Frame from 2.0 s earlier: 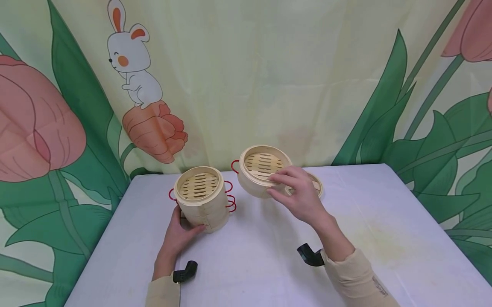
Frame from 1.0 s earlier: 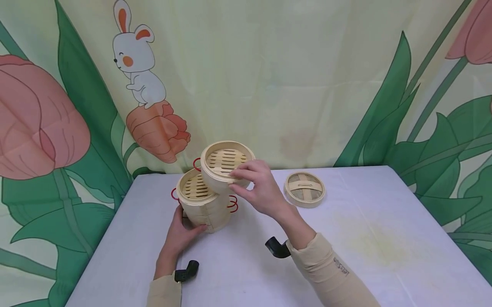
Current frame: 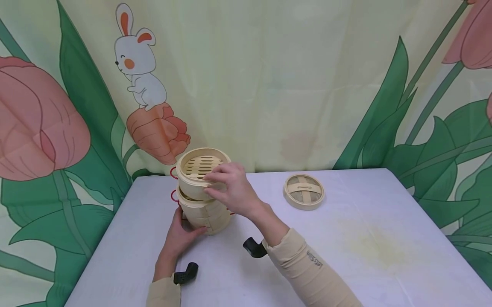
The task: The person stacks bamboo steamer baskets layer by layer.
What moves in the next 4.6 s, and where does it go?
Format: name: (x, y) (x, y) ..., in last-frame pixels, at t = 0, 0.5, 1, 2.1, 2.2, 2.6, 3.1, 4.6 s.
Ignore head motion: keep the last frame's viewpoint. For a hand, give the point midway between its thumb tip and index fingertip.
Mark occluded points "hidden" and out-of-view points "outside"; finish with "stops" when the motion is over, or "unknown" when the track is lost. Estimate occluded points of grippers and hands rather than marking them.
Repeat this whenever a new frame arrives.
right hand: (206, 186) (200, 191) (200, 192) (199, 193) (198, 193) (198, 193) (198, 192) (242, 177)

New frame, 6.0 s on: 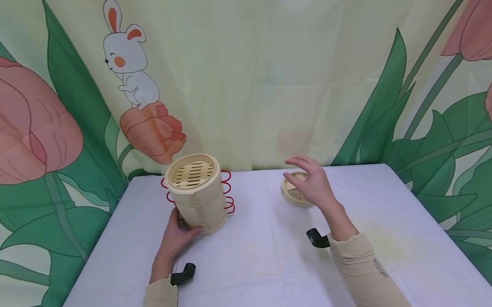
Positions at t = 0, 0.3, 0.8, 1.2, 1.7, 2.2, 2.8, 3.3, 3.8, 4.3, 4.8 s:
right hand: (289, 170) (296, 172) (301, 178) (300, 181) (303, 182) stops

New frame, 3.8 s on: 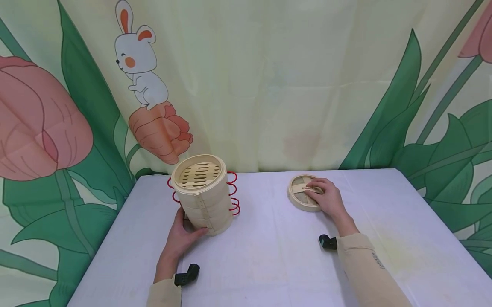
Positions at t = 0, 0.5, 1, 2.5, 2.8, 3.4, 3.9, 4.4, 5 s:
round bamboo steamer lid: (307, 192) (308, 192) (308, 192) (296, 178) (289, 173) (278, 165) (265, 158) (247, 155) (225, 154)
right hand: (310, 190) (310, 189) (310, 189) (299, 172) (292, 168) (281, 159) (267, 151) (250, 147) (229, 147)

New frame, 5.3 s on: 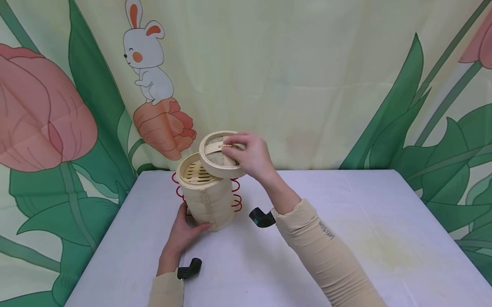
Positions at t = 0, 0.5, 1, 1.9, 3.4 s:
round bamboo steamer lid: (224, 153) (210, 158) (201, 162) stops
right hand: (225, 147) (211, 152) (201, 155) (196, 158) (218, 154)

